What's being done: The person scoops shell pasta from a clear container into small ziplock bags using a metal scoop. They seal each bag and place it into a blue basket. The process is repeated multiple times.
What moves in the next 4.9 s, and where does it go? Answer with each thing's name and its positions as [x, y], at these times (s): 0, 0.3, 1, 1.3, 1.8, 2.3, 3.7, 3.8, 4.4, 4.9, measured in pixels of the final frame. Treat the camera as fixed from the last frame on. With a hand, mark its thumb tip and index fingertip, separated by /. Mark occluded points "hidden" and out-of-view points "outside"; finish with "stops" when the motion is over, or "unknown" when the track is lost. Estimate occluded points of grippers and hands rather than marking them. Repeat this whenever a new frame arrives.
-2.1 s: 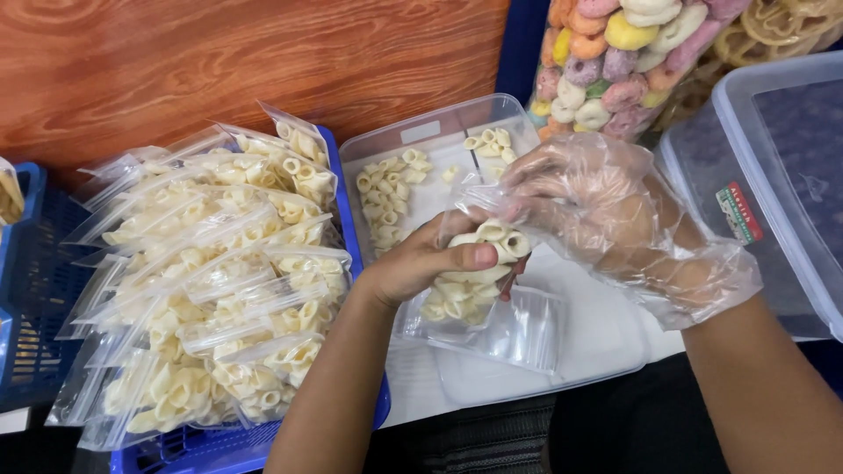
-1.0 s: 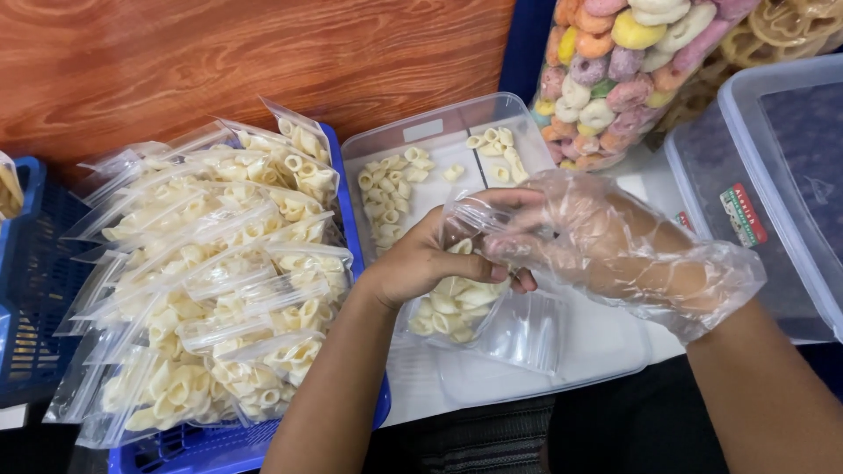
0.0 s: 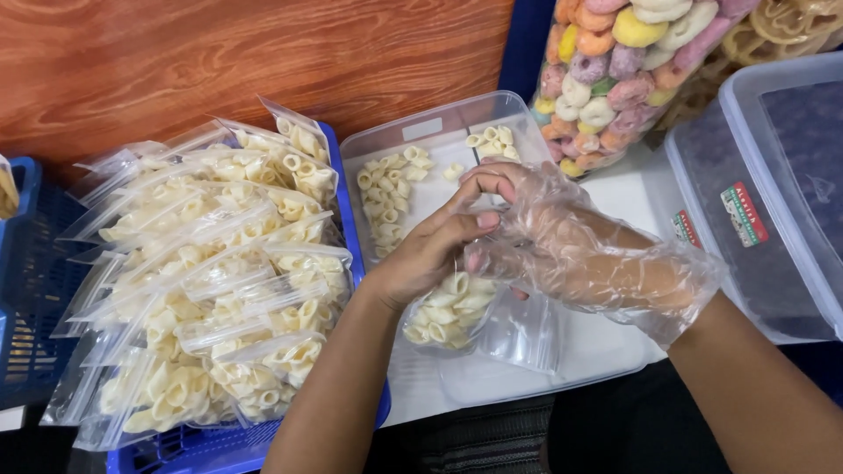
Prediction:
small ziplock bag of shell pasta: [456, 287] [452, 278] [451, 280] [449, 286] [452, 278] [464, 273] [426, 212] [422, 219] [406, 227] [403, 252]
metal spoon: hidden hidden hidden hidden hidden hidden [508, 209] [508, 209] [464, 223] [446, 201]
left hand: [495, 220]/[508, 204] [488, 238]/[532, 168] [491, 236]/[540, 173] [498, 247]/[544, 177] [492, 243]/[530, 169] [506, 274]/[525, 157] [447, 213]/[449, 143] [454, 211]/[453, 145] [395, 200]/[438, 142] [372, 236]/[444, 200]
right hand: [467, 266]/[472, 163] [498, 204]/[494, 167] [484, 215]/[478, 245] [469, 237]/[514, 290] [514, 210]/[496, 233] [507, 243]/[488, 239] [416, 257]/[455, 190] [453, 184]/[439, 167] [488, 176]/[476, 171] [423, 173]/[419, 169]

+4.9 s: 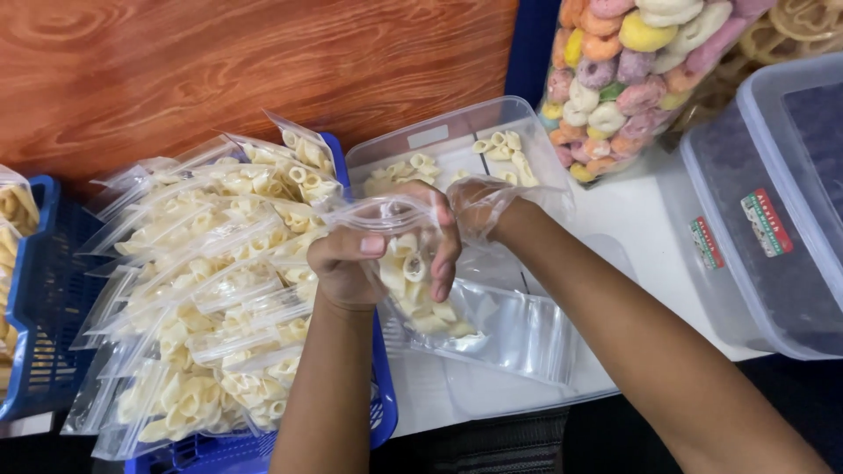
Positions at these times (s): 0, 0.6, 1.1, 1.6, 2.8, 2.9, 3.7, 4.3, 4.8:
small ziplock bag of shell pasta: [411, 266] [417, 264] [420, 255] [428, 241] [465, 198] [468, 196] [447, 191] [423, 204] [410, 198]
metal spoon: [457, 208] [441, 187] hidden hidden [521, 178] [520, 176] [516, 137] [463, 230] [483, 229]
left hand: [380, 250]/[453, 212] [404, 255]/[478, 215] [418, 249]/[479, 195] [457, 231]/[484, 172] [498, 198]/[461, 156] [507, 207]/[466, 155] [494, 184]/[442, 144] [414, 162]/[428, 130] [396, 159]/[402, 115]
right hand: [434, 179]/[429, 175] [480, 177]/[474, 170] [495, 193]/[492, 200] [484, 174]/[487, 173] [548, 169]/[559, 153] [544, 169]/[558, 158] [576, 189]/[588, 195] [476, 225]/[470, 223] [507, 213]/[494, 216]

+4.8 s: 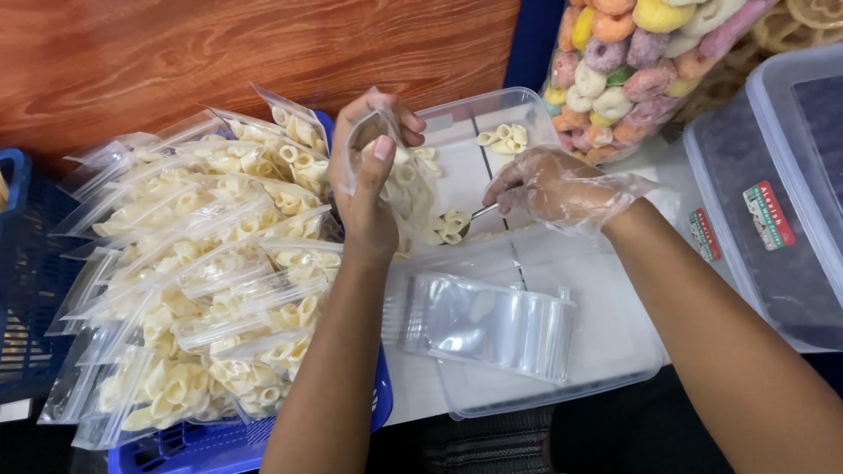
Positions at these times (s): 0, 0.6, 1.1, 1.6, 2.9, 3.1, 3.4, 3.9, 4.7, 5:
small ziplock bag of shell pasta: [399, 182] [446, 179] [452, 182] [463, 184] [440, 231] [445, 239] [450, 256] [455, 263] [462, 271] [469, 264]
metal spoon: [474, 216] [531, 161] [531, 155] [504, 163] [520, 210] [522, 217] hidden hidden hidden hidden
left hand: [385, 139]/[392, 93] [490, 180]/[451, 130] [498, 197]/[449, 141] [506, 208]/[464, 141] [353, 149]/[485, 169] [370, 146]/[511, 191] [404, 150]/[520, 213] [438, 182]/[525, 200] [488, 203]/[524, 205] [495, 202]/[512, 216]
right hand: [499, 200]/[486, 203] [575, 148]/[562, 150] [584, 140]/[574, 151] [593, 199]/[560, 201] [530, 198]/[518, 205] [523, 143]/[506, 136] [482, 200]/[465, 181] [490, 186]/[472, 147] [501, 219]/[481, 185] [501, 193]/[486, 193]

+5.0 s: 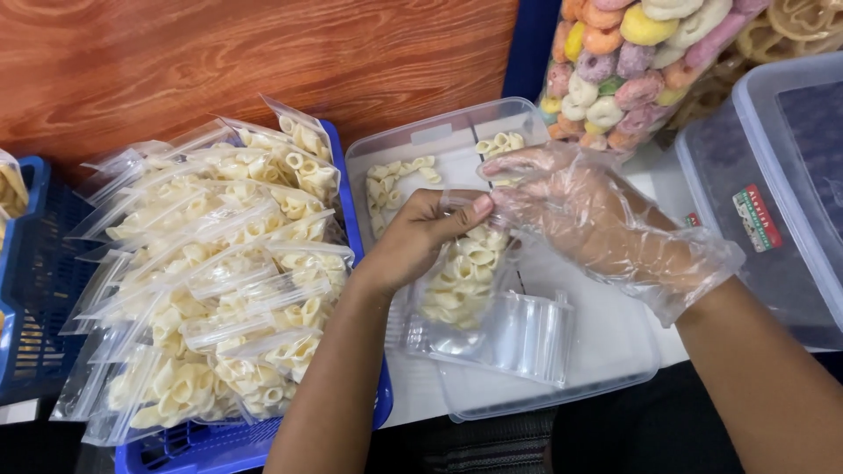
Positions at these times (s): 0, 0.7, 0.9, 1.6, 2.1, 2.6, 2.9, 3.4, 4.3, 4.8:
small ziplock bag of shell pasta: [465, 267] [476, 261] [485, 246] [484, 255] [478, 244] [476, 240] [479, 246] [475, 245] [430, 216] [448, 239]
left hand: [490, 208]/[506, 221] [506, 202]/[516, 180] [506, 208]/[511, 190] [512, 231]/[519, 184] [514, 240]/[506, 180] [517, 226]/[506, 162] [521, 229]/[514, 188] [493, 195]/[498, 173] [478, 214]/[465, 172] [490, 245]/[492, 181]
right hand: [494, 199]/[481, 199] [499, 222]/[494, 212] [505, 200]/[500, 192] [502, 186]/[492, 186] [503, 189]/[500, 206] [519, 168]/[520, 183] [517, 179]/[523, 192] [499, 188]/[498, 188] [517, 184]/[503, 176] [503, 191]/[505, 176]

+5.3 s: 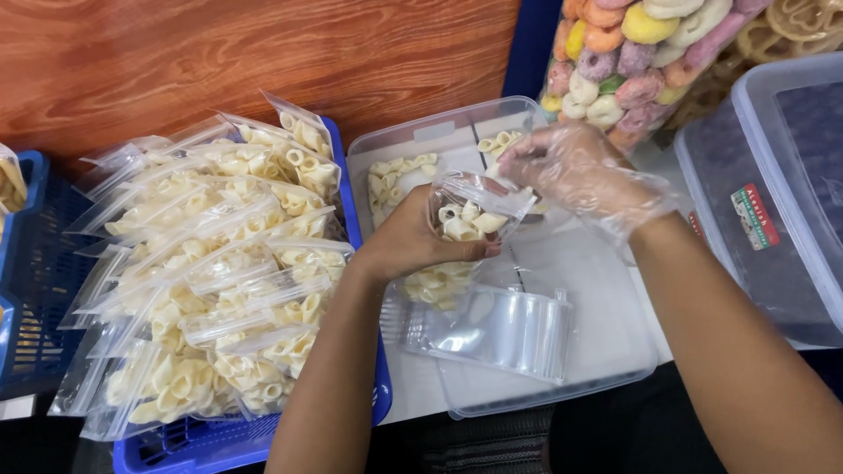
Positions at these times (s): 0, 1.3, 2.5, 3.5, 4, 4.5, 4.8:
small ziplock bag of shell pasta: [457, 238] [452, 258] [461, 263] stops
left hand: [498, 256]/[503, 204] [491, 278]/[492, 249] [499, 272]/[499, 254] [521, 253]/[496, 266] [502, 255]/[497, 256] [518, 250]/[513, 254] [502, 254]/[491, 263]
right hand: [500, 174]/[504, 168] [538, 190]/[511, 184] [492, 223]/[471, 199] [478, 225]/[470, 211] [491, 228]/[474, 209] [490, 218]/[476, 204] [484, 221]/[475, 212]

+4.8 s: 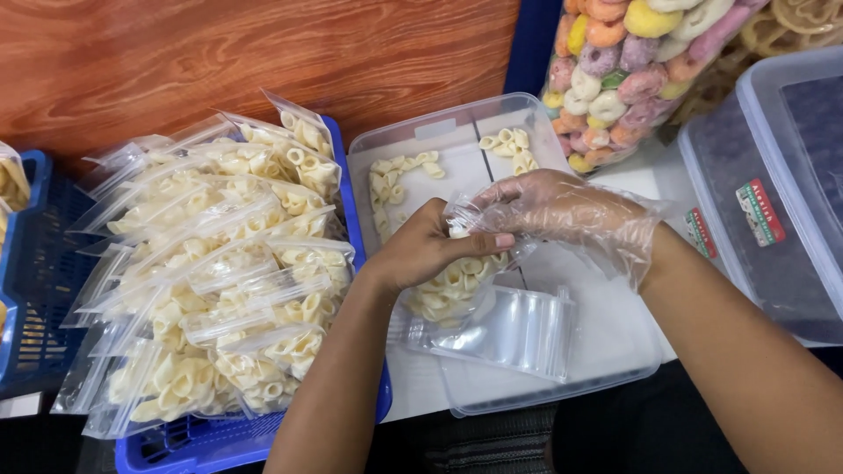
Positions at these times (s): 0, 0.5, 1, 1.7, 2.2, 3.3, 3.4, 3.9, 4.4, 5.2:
small ziplock bag of shell pasta: [458, 263] [463, 261] [466, 248] [487, 248] [495, 239] [474, 226] [469, 225] [481, 226] [483, 226] [465, 235]
left hand: [499, 249]/[488, 259] [504, 216]/[492, 241] [463, 178]/[477, 223] [476, 190]/[490, 196] [480, 203]/[484, 205] [455, 169]/[462, 176] [457, 169]/[463, 174] [472, 174]/[469, 169] [476, 179]/[472, 174] [468, 173]/[458, 178]
right hand: [481, 216]/[473, 208] [496, 201]/[470, 194] [486, 199]/[487, 178] [493, 194]/[497, 182] [501, 192]/[507, 191] [477, 173]/[481, 168] [472, 173]/[475, 173] [472, 176]/[480, 167] [469, 184]/[474, 172] [464, 192]/[474, 173]

